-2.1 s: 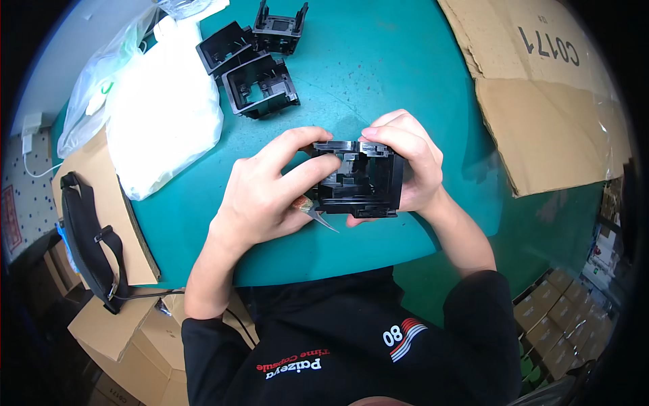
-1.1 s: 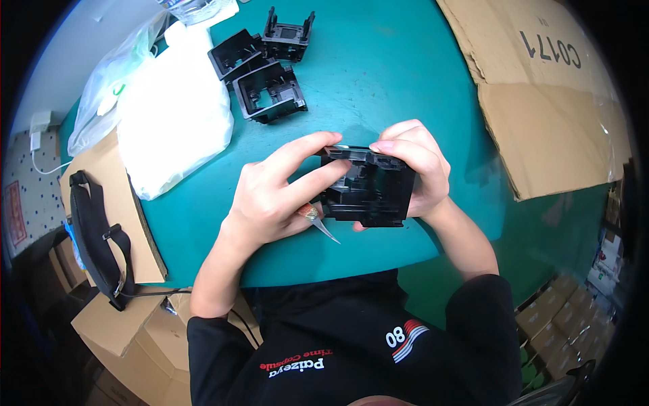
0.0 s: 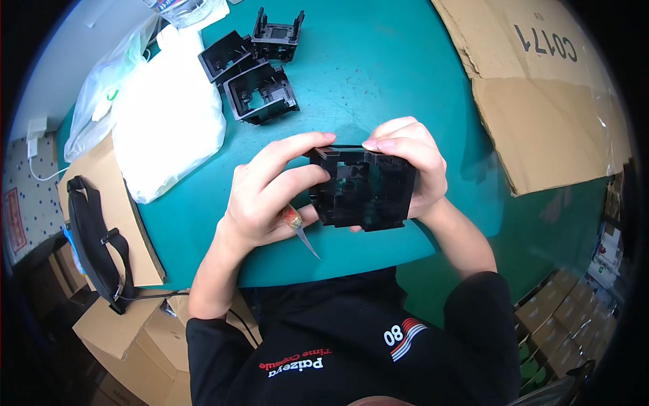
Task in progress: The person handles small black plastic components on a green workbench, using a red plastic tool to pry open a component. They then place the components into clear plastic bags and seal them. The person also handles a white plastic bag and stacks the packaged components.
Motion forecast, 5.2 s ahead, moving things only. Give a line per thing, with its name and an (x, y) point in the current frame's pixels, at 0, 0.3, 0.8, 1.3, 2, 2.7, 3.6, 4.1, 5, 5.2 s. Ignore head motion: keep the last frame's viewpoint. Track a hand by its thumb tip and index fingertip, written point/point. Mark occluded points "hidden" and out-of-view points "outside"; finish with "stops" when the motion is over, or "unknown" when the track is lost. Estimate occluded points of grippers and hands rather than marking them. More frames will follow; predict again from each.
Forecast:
black plastic housing: (363, 188) (307, 142) (286, 117) (249, 74) stops
black plastic housing: (276, 37) (276, 37) (276, 37) (329, 77) (334, 121) (346, 121) (341, 126) stops
black plastic housing: (261, 93) (261, 93) (261, 93) (213, 45) (240, 36) (228, 42) stops
black plastic housing: (225, 55) (225, 55) (225, 55) (225, 55) (212, 20) stops
red-handled trimming knife: (292, 217) (264, 179) (276, 141) (270, 119) (236, 47) (273, 132) (305, 153) stops
left hand: (333, 209)/(318, 170) (288, 174)/(282, 123) (287, 140)/(267, 98) (267, 104)/(243, 74) (246, 37)/(226, 20) (282, 138)/(273, 98) (309, 161)/(302, 130) (303, 163)/(306, 136) (303, 164)/(302, 147) (303, 162)/(301, 146)
right hand: (342, 216)/(376, 143) (353, 151)/(366, 100) (321, 63)/(311, 32) (336, 94)/(352, 72) (326, 148)/(315, 102) (333, 149)/(330, 91) (322, 166)/(328, 103) stops

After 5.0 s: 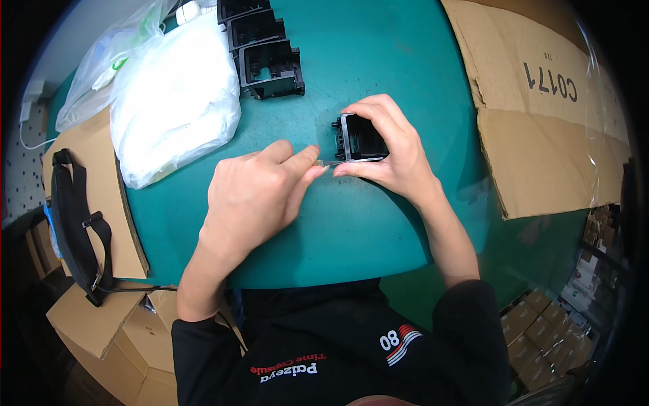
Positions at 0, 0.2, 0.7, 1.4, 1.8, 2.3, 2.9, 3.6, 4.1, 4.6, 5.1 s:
black plastic housing: (361, 137) (361, 137) (361, 136) (361, 137) (361, 137) (359, 137) (360, 175) (359, 180) (363, 178) (355, 173) (356, 173)
red-handled trimming knife: (319, 163) (319, 161) (324, 155) (314, 132) (316, 130) (294, 118) (333, 144) (337, 154) (337, 161) (312, 171) (308, 171)
left hand: (315, 168)/(316, 151) (316, 167)/(314, 150) (317, 161)/(316, 146) (306, 139)/(302, 128) (314, 137)/(300, 134) (288, 123)/(284, 109) (324, 152)/(333, 132) (319, 159)/(334, 138) (323, 166)/(335, 142) (333, 164)/(332, 149) (330, 168)/(331, 155)
right hand: (333, 172)/(347, 113) (332, 172)/(348, 114) (332, 171)/(348, 111) (332, 169)/(360, 111) (331, 171)/(360, 113) (336, 165)/(345, 112) (395, 178)/(354, 118) (392, 189)/(351, 129) (399, 190)/(355, 129) (330, 222)/(349, 137) (331, 224)/(350, 138)

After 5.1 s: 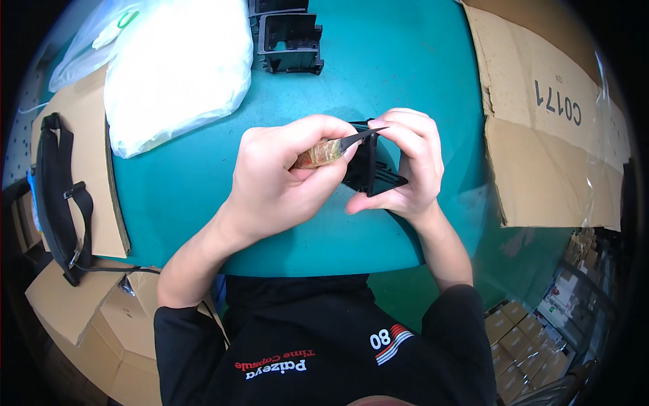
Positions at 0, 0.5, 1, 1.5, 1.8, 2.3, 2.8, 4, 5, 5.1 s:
black plastic housing: (371, 162) (392, 142) (381, 148) (380, 150) (377, 155) (416, 132) (398, 135) (385, 143) (366, 151) (367, 131)
red-handled trimming knife: (321, 153) (346, 139) (346, 148) (349, 154) (345, 148) (339, 139) (348, 153) (355, 158) (322, 167) (282, 153)
left hand: (345, 153)/(348, 139) (324, 142)/(330, 133) (329, 152)/(335, 141) (330, 159)/(328, 155) (322, 163)/(320, 156) (327, 142)/(338, 110) (350, 162)/(348, 139) (346, 160)/(344, 141) (357, 181)/(359, 109) (345, 173)/(342, 91)
right hand: (336, 213)/(371, 124) (386, 219)/(420, 111) (360, 213)/(393, 125) (357, 209)/(377, 128) (353, 198)/(369, 126) (452, 186)/(435, 84) (472, 108)/(394, 84) (434, 95)/(354, 92) (336, 181)/(388, 101) (349, 184)/(430, 80)

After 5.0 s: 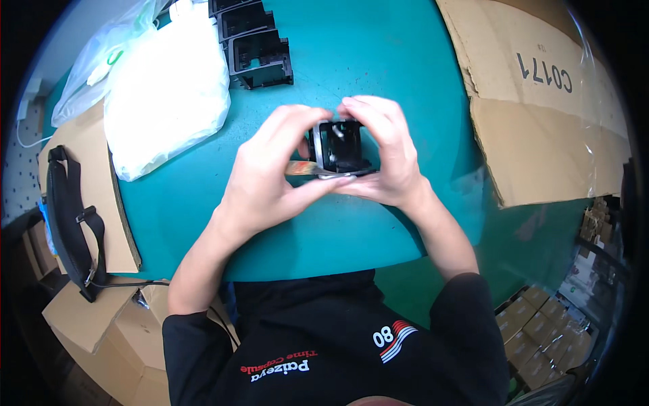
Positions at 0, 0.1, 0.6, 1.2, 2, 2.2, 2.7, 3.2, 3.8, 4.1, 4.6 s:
black plastic housing: (340, 148) (336, 129) (358, 157) (353, 168) (353, 161) (353, 163) (355, 167) (353, 167) (352, 170) (360, 171) (361, 171)
red-handled trimming knife: (301, 168) (261, 160) (282, 182) (297, 198) (303, 198) (302, 199) (303, 204) (304, 201) (295, 197) (290, 201) (301, 202)
left hand: (338, 178)/(326, 109) (323, 171)/(307, 95) (312, 175)/(328, 136) (302, 181)/(334, 155) (302, 181)/(332, 153) (303, 183)/(329, 152) (302, 186)/(329, 162) (305, 184)/(328, 155) (309, 188)/(327, 155) (318, 191)/(323, 158) (316, 180)/(333, 153)
right hand: (319, 180)/(347, 96) (328, 181)/(387, 69) (339, 193)/(378, 109) (335, 209)/(366, 119) (335, 202)/(368, 114) (335, 203)/(368, 116) (337, 212)/(370, 119) (334, 204)/(369, 121) (334, 206)/(367, 122) (336, 209)/(379, 119) (338, 212)/(382, 121)

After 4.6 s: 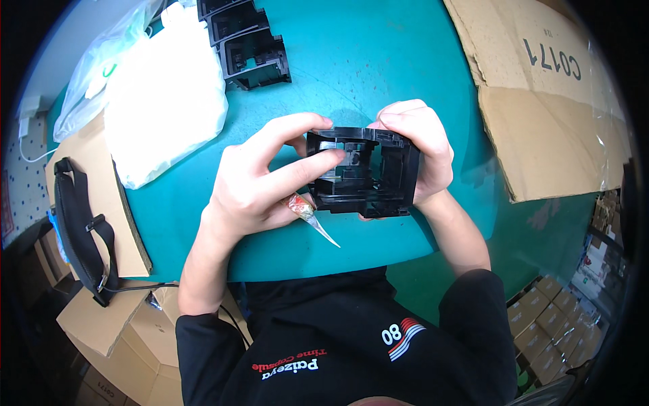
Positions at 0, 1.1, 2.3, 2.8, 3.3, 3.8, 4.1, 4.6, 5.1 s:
black plastic housing: (362, 172) (334, 88) (323, 88) stops
red-handled trimming knife: (301, 206) (282, 159) stops
clear plastic bag: hidden hidden (330, 133) (308, 127) (270, 193) (315, 193) (333, 182) (333, 161) (332, 176)
left hand: (317, 182)/(333, 153) (171, 109)/(163, 93) (332, 173)/(309, 101) (264, 123)/(272, 137) (240, 142)/(226, 147) (308, 162)/(292, 172) (329, 175)/(302, 184) (318, 172)/(320, 162) (302, 165)/(297, 164)
right hand: (342, 213)/(381, 118) (354, 107)/(369, 64) (351, 137)/(351, 135) (375, 94)/(358, 116) (367, 99)/(379, 87) (332, 163)/(340, 173) (315, 194)/(334, 150) (335, 160)/(343, 144) (346, 154)/(365, 163)

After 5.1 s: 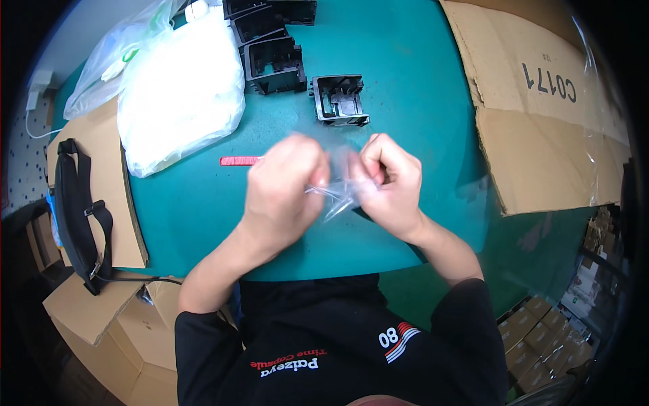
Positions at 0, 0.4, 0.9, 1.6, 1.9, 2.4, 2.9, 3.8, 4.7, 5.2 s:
black plastic housing: (340, 100) (340, 100) (340, 100) (363, 154) (351, 153) (310, 125) (321, 114) (370, 106) (418, 75) (418, 75)
clear plastic bag: (340, 181) (341, 165) (381, 116) (357, 96) (361, 103) (315, 91) (328, 110) (371, 116) (429, 76) (429, 76)
left hand: (312, 169)/(309, 167) (327, 158)/(319, 133) (347, 160)/(338, 81) (348, 172)/(354, 135) (328, 176)/(342, 132) (311, 151)/(302, 113) (333, 142)/(291, 109) (350, 178)/(355, 155) (209, 95)/(191, 84) (211, 92)/(195, 86)
right hand: (352, 162)/(370, 171) (349, 148)/(365, 145) (418, 123)/(401, 73) (388, 117)/(363, 87) (390, 112)/(360, 87) (365, 140)/(359, 119) (342, 178)/(342, 177) (383, 111)/(401, 128) (474, 93)/(488, 70) (416, 114)/(421, 99)

